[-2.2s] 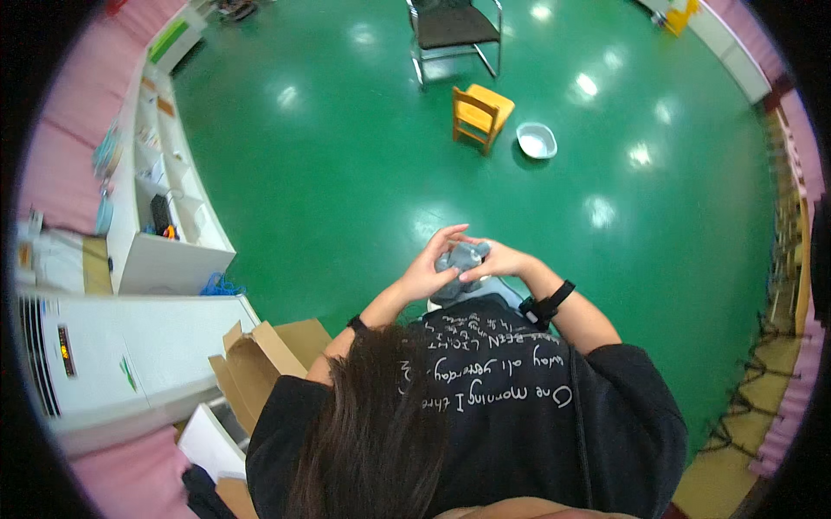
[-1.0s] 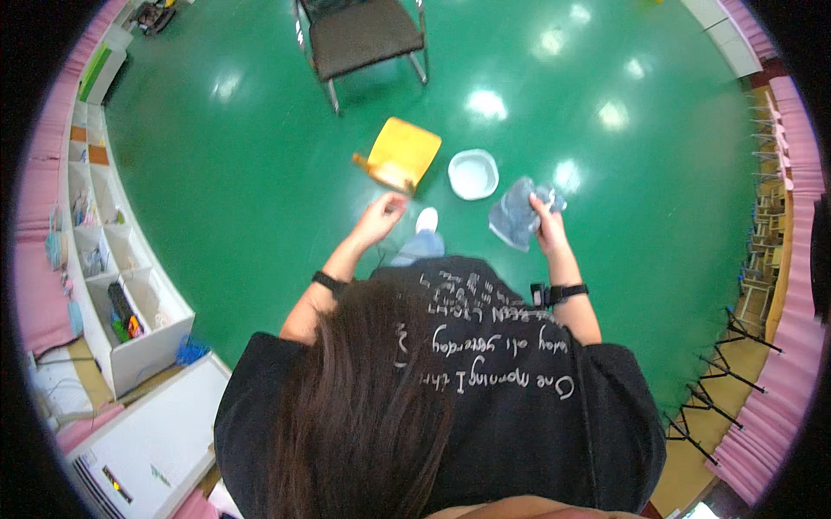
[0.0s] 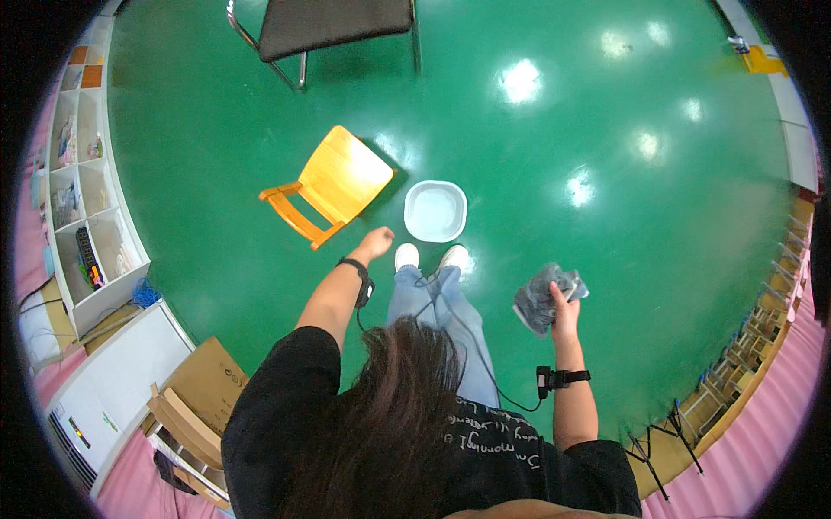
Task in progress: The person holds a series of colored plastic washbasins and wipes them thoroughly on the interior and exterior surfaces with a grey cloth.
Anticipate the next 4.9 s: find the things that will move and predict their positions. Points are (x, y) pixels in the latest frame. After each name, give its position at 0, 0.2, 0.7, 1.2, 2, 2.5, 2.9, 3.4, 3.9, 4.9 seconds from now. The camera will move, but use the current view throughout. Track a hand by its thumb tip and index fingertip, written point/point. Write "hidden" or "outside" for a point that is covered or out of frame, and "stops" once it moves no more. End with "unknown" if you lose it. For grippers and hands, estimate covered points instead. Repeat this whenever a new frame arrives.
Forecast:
grey cloth: (545, 297) (554, 291) (583, 252) (556, 258) (237, 342) (138, 341) (104, 253) (80, 171) (70, 110) hidden
light blue plastic washbasin: (435, 211) (435, 211) (445, 197) (411, 217) (170, 393) (122, 389) (87, 310) (61, 216) (54, 145) hidden
left hand: (389, 240)/(392, 236) (401, 224)/(404, 224) (418, 206)/(419, 203) (416, 210)/(422, 208) (166, 412)/(153, 398) (135, 409)/(128, 402) (99, 336)/(93, 327) (67, 244)/(63, 240) (57, 171)/(54, 168) unknown
right hand: (553, 285)/(558, 278) (564, 278)/(569, 273) (601, 239)/(593, 235) (574, 238)/(566, 234) (196, 310)/(201, 304) (111, 320)/(121, 322) (87, 238)/(97, 243) (71, 160)/(79, 162) unknown

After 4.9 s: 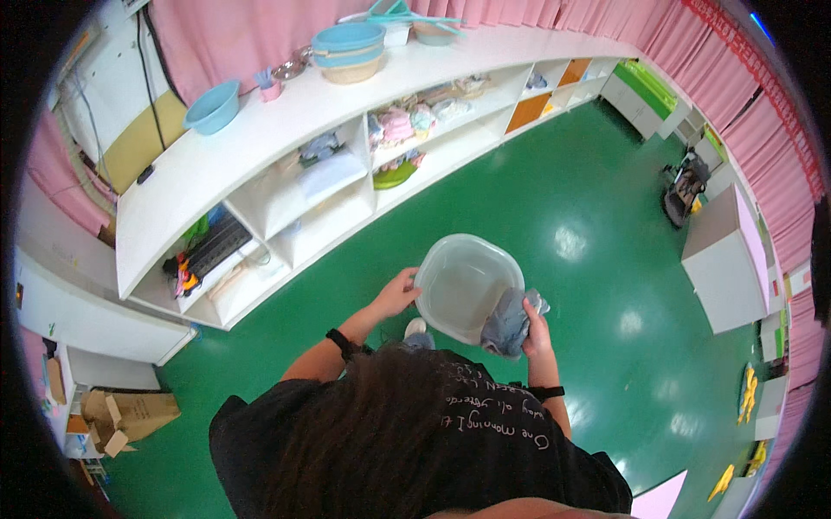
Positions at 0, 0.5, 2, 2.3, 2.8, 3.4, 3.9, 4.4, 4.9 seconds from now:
grey cloth: (510, 322) (558, 223) (469, 24) (451, 33) (463, 34) (490, 44) (515, 61) (534, 101) (488, 142)
light blue plastic washbasin: (469, 288) (524, 199) (446, 15) (434, 30) (437, 33) (473, 51) (500, 67) (546, 136) (519, 190)
left hand: (421, 289)/(421, 272) (487, 193)/(488, 178) (439, 52)/(427, 55) (431, 38)/(424, 48) (445, 48)/(438, 53) (484, 61)/(470, 69) (514, 77)/(493, 82) (572, 157)/(555, 176) (551, 203)/(540, 234)
right hand: (526, 302)/(517, 301) (566, 204)/(562, 208) (466, 14)/(464, 16) (447, 22)/(445, 26) (460, 24)/(455, 28) (484, 35)/(479, 39) (507, 50)/(501, 52) (524, 91)/(517, 95) (477, 142)/(473, 146)

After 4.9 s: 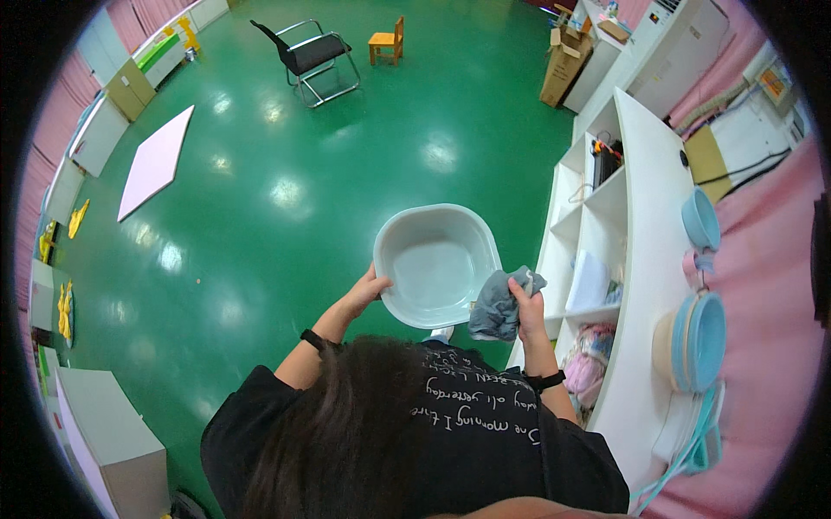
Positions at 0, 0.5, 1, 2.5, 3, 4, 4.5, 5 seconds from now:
grey cloth: (501, 304) (513, 206) (517, 119) (430, 1) outside outside (342, 9) (336, 12)
light blue plastic washbasin: (436, 265) (453, 178) (473, 97) (403, 1) outside (332, 0) (338, 15) (330, 18)
left hand: (391, 281)/(386, 252) (416, 189)/(405, 175) (445, 103)/(436, 96) (391, 6)/(386, 8) (363, 0)/(356, 4) (343, 3)/(337, 9) (348, 17)/(342, 21) (336, 22)/(329, 26)
right hand: (513, 281)/(513, 279) (518, 185)/(517, 187) (519, 105)/(520, 108) outside outside outside (336, 8)/(336, 11) (331, 10)/(329, 13)

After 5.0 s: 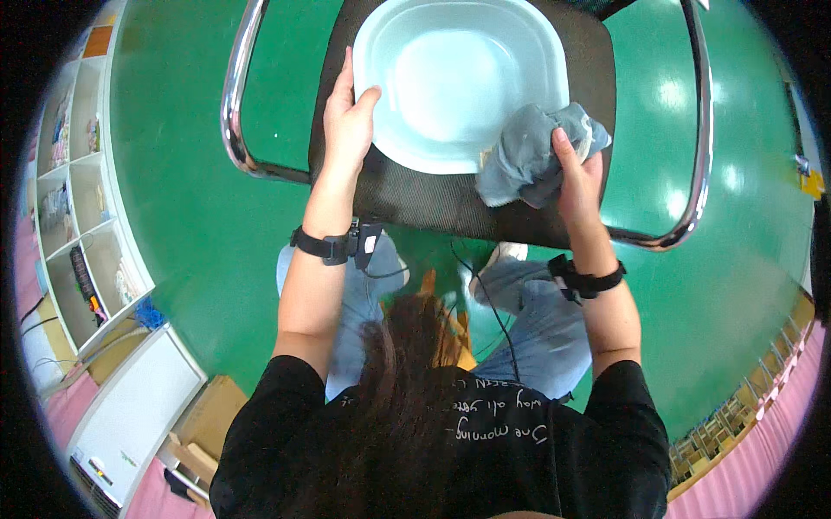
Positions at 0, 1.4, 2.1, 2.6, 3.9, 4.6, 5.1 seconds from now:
grey cloth: (535, 156) (570, 131) (534, 56) (534, 61) (484, 101) (444, 118) (474, 102)
light blue plastic washbasin: (460, 80) (454, 63) (495, 70) (503, 112) (486, 102) (506, 131) (479, 107)
left hand: (374, 90)/(349, 53) (375, 59)/(334, 11) (407, 125)/(373, 41) (431, 192)/(386, 76) (397, 173)/(335, 63) (401, 180)/(394, 79) (396, 194)/(348, 74)
right hand: (557, 131)/(557, 122) (631, 114)/(613, 98) (541, 51)/(566, 29) (523, 62)/(559, 37) (495, 123)/(513, 100) (462, 145)/(462, 103) (494, 121)/(494, 88)

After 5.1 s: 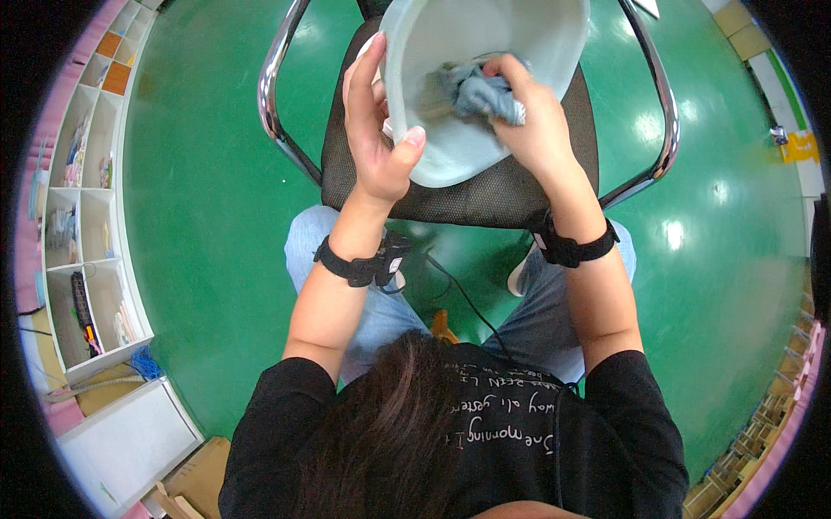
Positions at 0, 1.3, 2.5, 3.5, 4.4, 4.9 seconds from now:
grey cloth: (478, 91) (517, 87) (491, 79) (491, 89) (514, 98) (527, 103)
light blue plastic washbasin: (483, 78) (489, 68) (440, 64) (419, 50) (496, 77) (477, 74)
left hand: (422, 133)/(382, 47) (456, 166)/(397, 73) (427, 149)/(328, 69) (452, 110)/(399, 42) (488, 163)/(465, 86) (470, 194)/(451, 107)
right hand: (496, 108)/(492, 74) (510, 101)/(511, 62) (502, 96)/(507, 61) (487, 84)/(487, 53) (515, 83)/(479, 68) (491, 91)/(459, 82)

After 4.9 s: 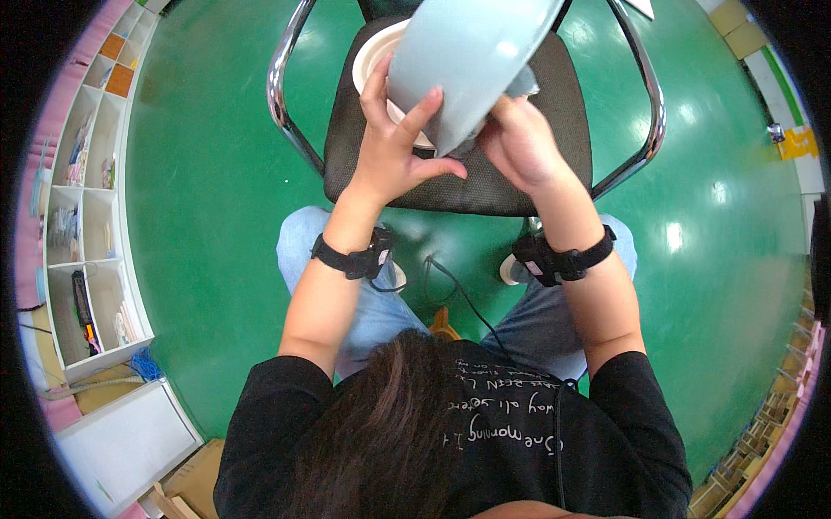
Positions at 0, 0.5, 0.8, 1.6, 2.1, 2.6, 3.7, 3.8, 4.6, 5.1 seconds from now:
grey cloth: (517, 88) (494, 124) (483, 97) (494, 142) (493, 133) (500, 124) (490, 123) (489, 120) (472, 110) (469, 109)
light blue plastic washbasin: (470, 62) (481, 63) (450, 59) (493, 73) (481, 67) (479, 56) (468, 65) (462, 63) (449, 38) (453, 48)
left hand: (466, 175)/(447, 91) (477, 148)/(450, 70) (464, 152)/(403, 63) (470, 155)/(429, 67) (469, 149)/(422, 59) (469, 151)/(430, 63) (454, 133)/(413, 42) (453, 128)/(406, 41) (427, 122)/(382, 59) (425, 106)/(382, 49)
right hand: (484, 76)/(454, 71) (523, 47)/(489, 36) (470, 66)/(442, 63) (535, 59)/(504, 46) (508, 73)/(489, 64) (512, 63)/(493, 62) (502, 67)/(482, 60) (504, 72)/(482, 65) (438, 135)/(436, 104) (473, 118)/(464, 90)

